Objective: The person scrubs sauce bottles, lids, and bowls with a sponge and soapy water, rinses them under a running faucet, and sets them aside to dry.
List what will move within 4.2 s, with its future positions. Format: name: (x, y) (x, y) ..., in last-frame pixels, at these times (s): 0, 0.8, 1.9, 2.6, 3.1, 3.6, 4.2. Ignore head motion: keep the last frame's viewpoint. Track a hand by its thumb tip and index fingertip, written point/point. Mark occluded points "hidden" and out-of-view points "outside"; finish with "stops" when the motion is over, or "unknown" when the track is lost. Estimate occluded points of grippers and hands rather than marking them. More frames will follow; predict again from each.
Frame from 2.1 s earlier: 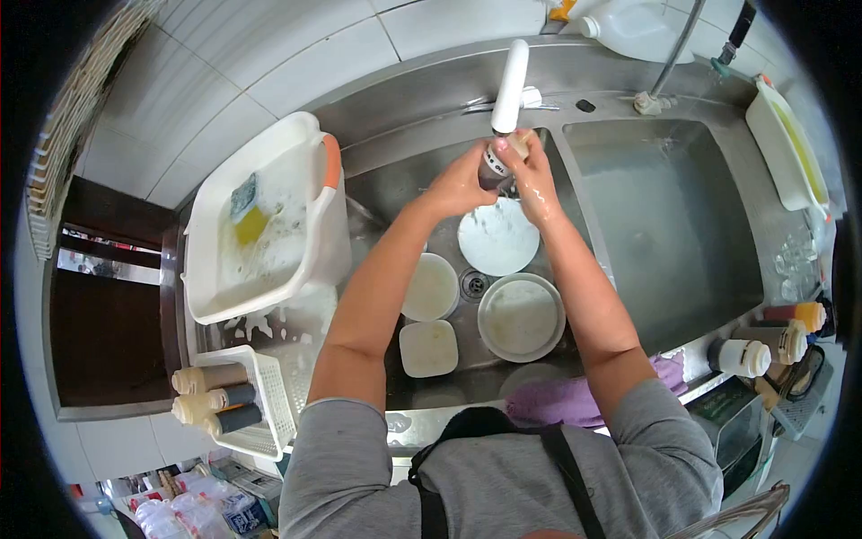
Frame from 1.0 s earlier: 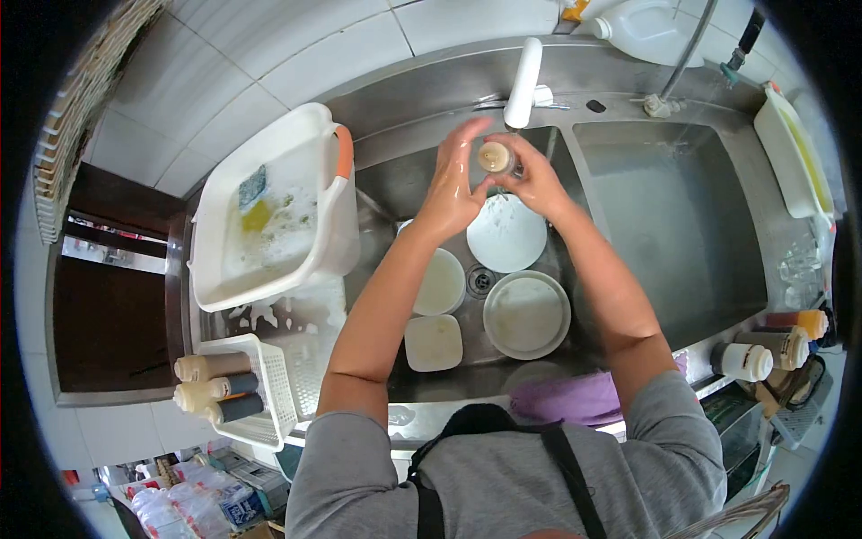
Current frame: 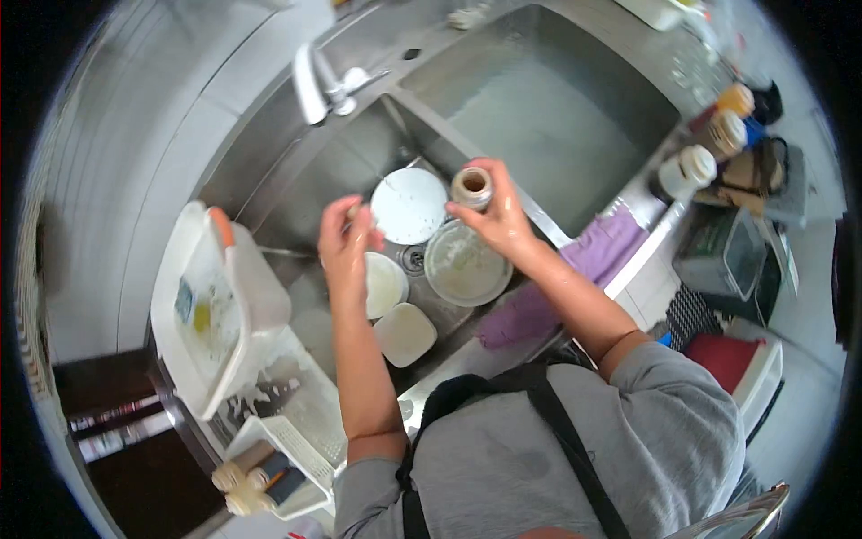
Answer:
red sauce squeeze bottle: (471, 189) (649, 205) (658, 204) stops
small cream bottle cap: (353, 216) (385, 307) (362, 279) hidden hidden hidden hidden
blue-green sponge: (185, 299) (185, 299) (185, 283) (363, 323) (379, 299) (372, 327) (351, 310)
left hand: (366, 207)/(359, 196) (410, 310)/(391, 288) (202, 278)/(193, 263) (336, 291)/(349, 267) (388, 310)/(387, 295) (341, 298)/(348, 272) (382, 308)/(371, 295)
right hand: (450, 203)/(470, 165) (632, 231)/(654, 214) (341, 261)/(324, 250) (331, 316)/(303, 282) (337, 269)/(328, 301) (329, 314)/(300, 285) (348, 268)/(331, 283)

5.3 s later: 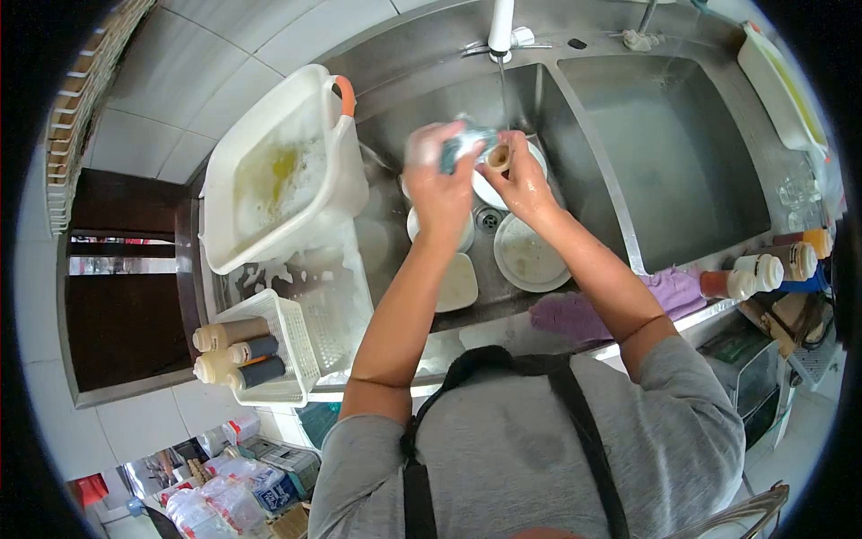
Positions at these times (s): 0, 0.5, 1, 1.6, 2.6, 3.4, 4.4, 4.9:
small cream bottle cap: (498, 158) hidden hidden (500, 77) hidden (573, 103) (586, 124) (717, 241)
blue-green sponge: (462, 146) (502, 128) (482, 109) (445, 128) (242, 175) stops
left hand: (471, 143)/(455, 126) (500, 115)/(513, 102) (493, 85)/(494, 77) (458, 77)/(446, 81) (521, 85)/(530, 92) (582, 83)/(579, 88) (598, 142)/(596, 126) (718, 252)/(720, 229)
right hand: (483, 164)/(501, 133) (512, 121)/(498, 91) (499, 93)/(494, 73) (490, 87)/(499, 69) (629, 158)/(625, 159) (599, 78)/(582, 84) (607, 209)/(601, 190) (729, 299)/(754, 302)

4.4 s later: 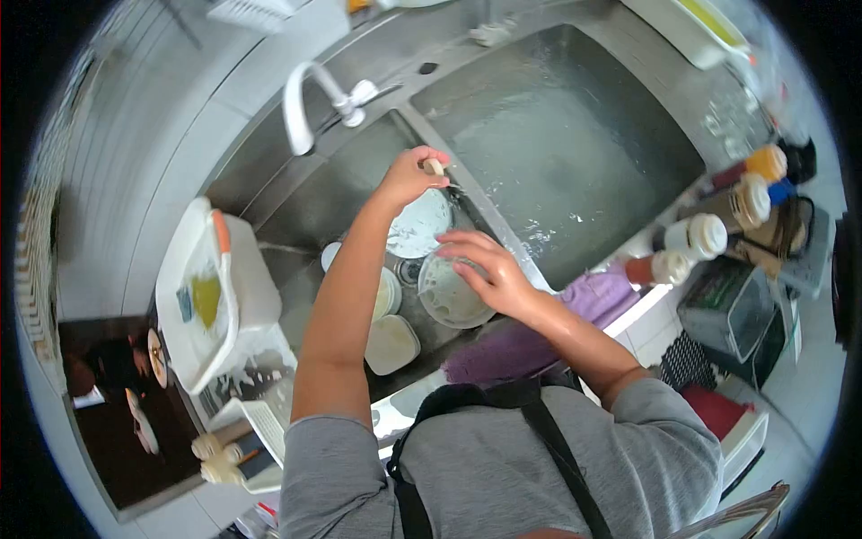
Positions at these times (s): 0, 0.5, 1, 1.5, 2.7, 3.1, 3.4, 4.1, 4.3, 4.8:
red sauce squeeze bottle: (655, 268) (655, 268) (661, 276) (661, 276) (655, 298) (662, 276) (653, 283) stops
small cream bottle cap: (434, 167) (617, 237) (689, 271) hidden (680, 293) (675, 282) stops
dark sauce squeeze bottle: (253, 465) (253, 465) (253, 465) (253, 465) (253, 465) (253, 465) (253, 465) (235, 478) (218, 458) (395, 346)
pointed nozzle cap: (234, 477) (234, 477) (234, 477) (234, 477) (234, 477) (234, 477) (234, 477) (222, 485) (204, 473) (374, 348)
left hand: (452, 181)/(449, 162) (623, 249)/(620, 220) (680, 276)/(688, 260) (684, 287)/(704, 282) (680, 305)/(691, 280) (503, 323)/(507, 292) (243, 442)/(229, 438) (231, 473)/(218, 476) (228, 475)/(199, 459) (186, 264)/(178, 257)
right hand: (459, 266)/(442, 251) (657, 291)/(694, 279) (645, 269)/(678, 249) (644, 270)/(680, 255) (643, 298)/(654, 263) (628, 277)/(643, 254) (652, 295)/(695, 287) (324, 412)/(311, 409) (283, 454)/(257, 440) (354, 382)/(369, 325)

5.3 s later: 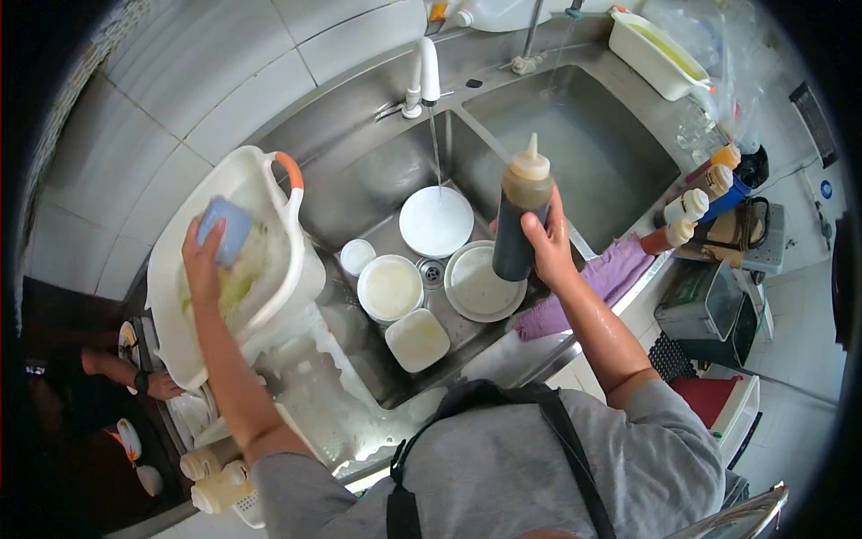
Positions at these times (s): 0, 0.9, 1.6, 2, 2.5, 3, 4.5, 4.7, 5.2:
blue-green sponge: (225, 230) (518, 238) (499, 174) (499, 148) (480, 190) hidden (192, 288) stops
dark sauce squeeze bottle: (520, 220) (540, 204) (523, 184) (531, 186) (509, 148) (527, 179) (448, 138) (451, 138) (444, 129)
pointed nozzle cap: (531, 160) (561, 156) (538, 119) (551, 146) (517, 98) (552, 132) (472, 93) (468, 90) (462, 107)
left hand: (222, 223)/(214, 208) (513, 214)/(507, 195) (550, 176)/(501, 124) (525, 143)/(493, 109) (532, 161)/(501, 128) (492, 162)/(497, 149) (466, 88)/(469, 105) (477, 110)/(471, 106) (454, 116)/(437, 108)
right hand: (525, 211)/(525, 172) (554, 191)/(559, 154) (558, 150)/(536, 116) (543, 198)/(528, 136) (538, 164)/(541, 125) (510, 191)/(521, 137) (442, 116)/(440, 103) (443, 124)/(442, 104) (432, 137)/(431, 106)

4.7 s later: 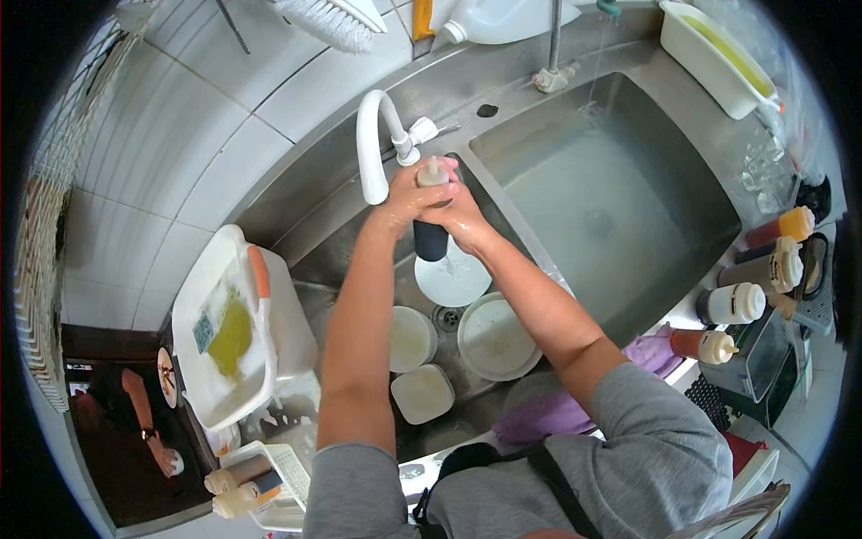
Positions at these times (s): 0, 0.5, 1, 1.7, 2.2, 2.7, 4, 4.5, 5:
dark sauce squeeze bottle: (431, 220) (414, 219) (404, 222) (407, 223) (401, 242) (454, 237) (514, 306) (632, 368) (653, 386)
pointed nozzle cap: (432, 171) (411, 214) (403, 222) (415, 219) (406, 225) (438, 246) (506, 322) (447, 261) (412, 209)
left hand: (457, 189)/(455, 176) (414, 214)/(400, 194) (380, 187)/(393, 181) (381, 194)/(392, 187) (413, 247)/(388, 218) (462, 273)/(450, 252) (493, 322)/(505, 309) (439, 253)/(439, 232) (399, 196)/(413, 191)
right hand: (414, 210)/(418, 174) (397, 233)/(393, 193) (401, 240)/(388, 199) (399, 246)/(376, 213) (412, 271)/(398, 222) (437, 284)/(431, 235) (489, 308)/(496, 276) (600, 372)/(637, 342) (639, 387)/(668, 364)

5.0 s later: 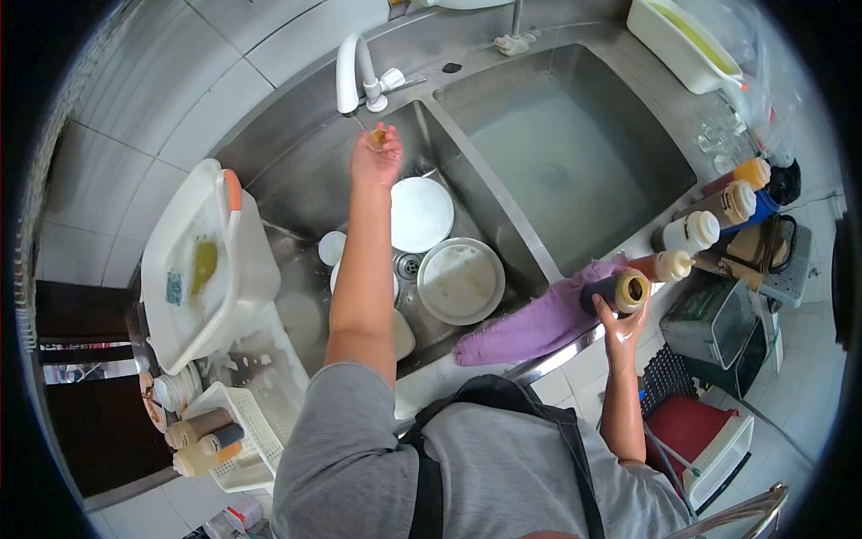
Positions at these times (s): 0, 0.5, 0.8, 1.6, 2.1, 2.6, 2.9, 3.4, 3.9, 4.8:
blue-green sponge: (174, 287) (174, 287) (174, 287) (174, 287) (174, 287) (185, 274) (166, 255) (392, 267) (400, 284) (328, 247)
pointed nozzle cap: (377, 137) (384, 138) (381, 139) (392, 184) (420, 280) (448, 290) (402, 251) (412, 235) (391, 226) (352, 208)
left hand: (367, 126)/(379, 121) (383, 121)/(387, 115) (395, 132)/(391, 120) (390, 176)/(391, 163) (321, 259)/(305, 222) (203, 264)/(193, 259) (183, 246)/(174, 237) (408, 266)/(402, 252) (417, 279)/(407, 269) (330, 232)/(328, 218)
right hand: (597, 294)/(625, 271) (600, 286)/(635, 269) (588, 287)/(630, 266) (593, 337)/(672, 337) (421, 270)/(411, 254) (436, 301)/(445, 277) (388, 267)/(398, 234) (409, 258)/(411, 219) (423, 273)/(409, 250) (349, 190)/(345, 196)

